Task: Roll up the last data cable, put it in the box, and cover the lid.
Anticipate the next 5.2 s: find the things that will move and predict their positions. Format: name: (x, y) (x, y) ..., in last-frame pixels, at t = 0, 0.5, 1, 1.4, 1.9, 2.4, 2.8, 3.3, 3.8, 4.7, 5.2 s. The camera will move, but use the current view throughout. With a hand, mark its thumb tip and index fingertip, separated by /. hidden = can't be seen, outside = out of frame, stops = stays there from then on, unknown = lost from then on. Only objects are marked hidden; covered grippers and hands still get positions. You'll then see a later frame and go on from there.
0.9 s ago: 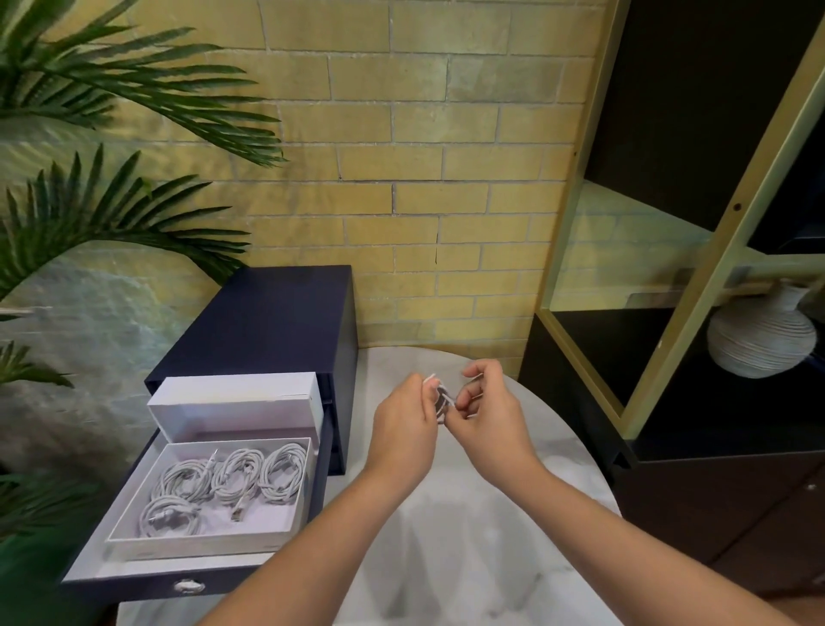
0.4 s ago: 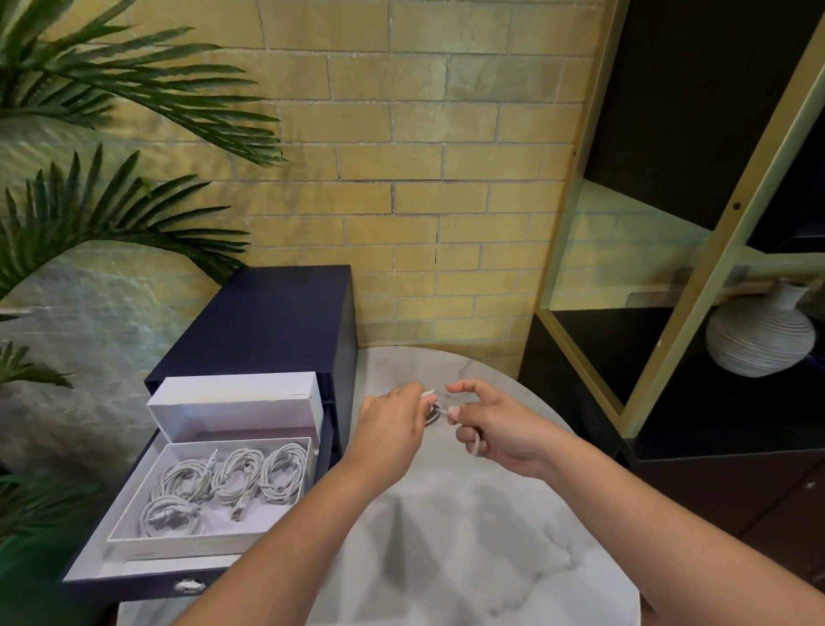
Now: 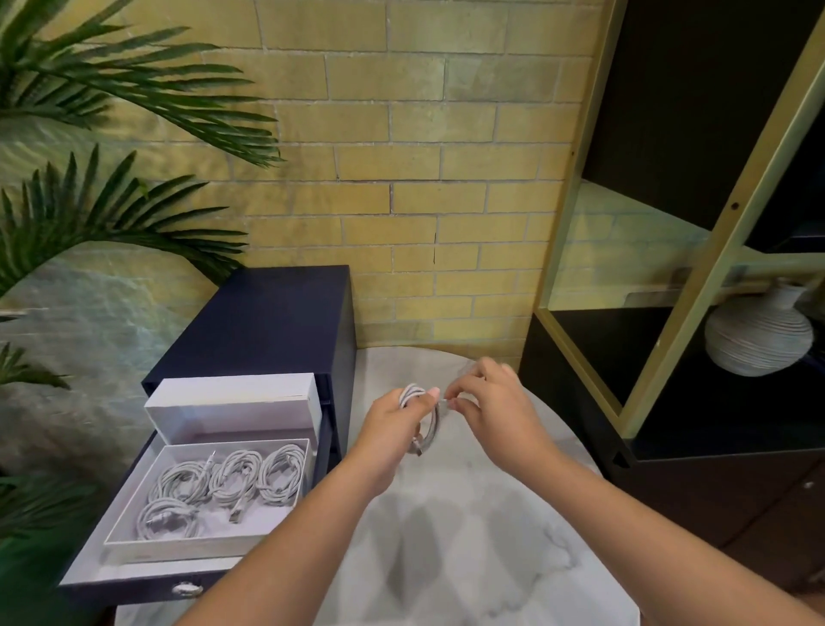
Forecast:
white data cable: (421, 413) (426, 405) (426, 410) (430, 415) (429, 423) (430, 413) (390, 434) (233, 474) (218, 483) (224, 498) (224, 498)
white box lid: (235, 407) (235, 407) (235, 407) (235, 407) (235, 407) (235, 407) (235, 407) (235, 407) (235, 407) (236, 406) (220, 420)
left hand: (433, 385)/(423, 409) (422, 375)/(437, 390) (413, 398)/(422, 394) (417, 401)/(434, 401) (422, 390)/(421, 421) (403, 380)/(412, 414) (361, 411)/(380, 443) (219, 452)/(224, 447) (205, 454)/(212, 456) (162, 403)/(141, 387) (134, 407)/(134, 392)
right hand: (448, 395)/(445, 395) (434, 399)/(437, 393) (422, 404)/(430, 395) (431, 408)/(432, 381) (432, 416)/(427, 391) (451, 431)/(450, 415) (405, 449)/(397, 419) (259, 492)/(253, 461) (254, 488)/(247, 462) (287, 403)/(306, 378) (271, 434)/(286, 395)

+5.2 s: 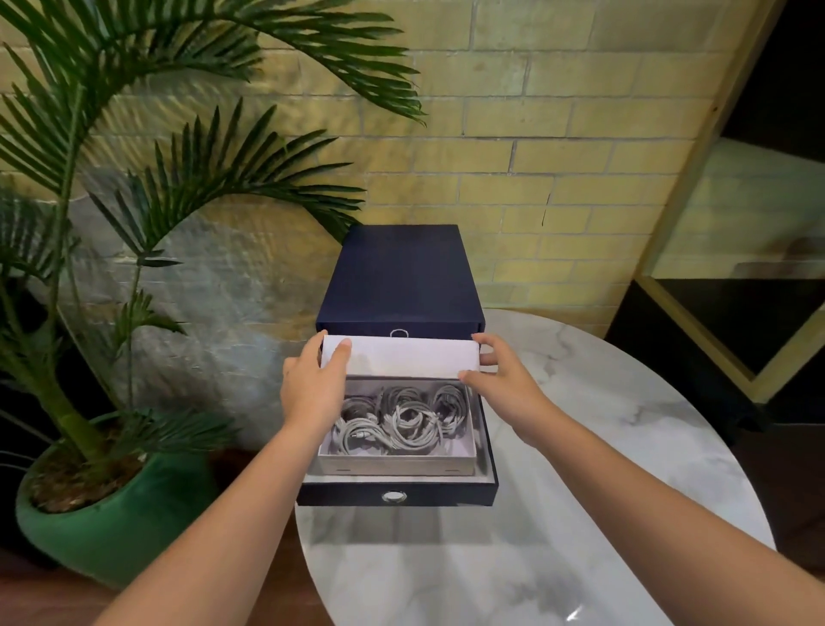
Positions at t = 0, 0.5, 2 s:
white box lid: (401, 358) (400, 390) (398, 413)
left hand: (340, 339)/(326, 329) (326, 389)/(323, 376) (378, 423)/(343, 394)
right hand: (462, 370)/(467, 337) (464, 403)/(468, 402) (455, 443)/(457, 405)

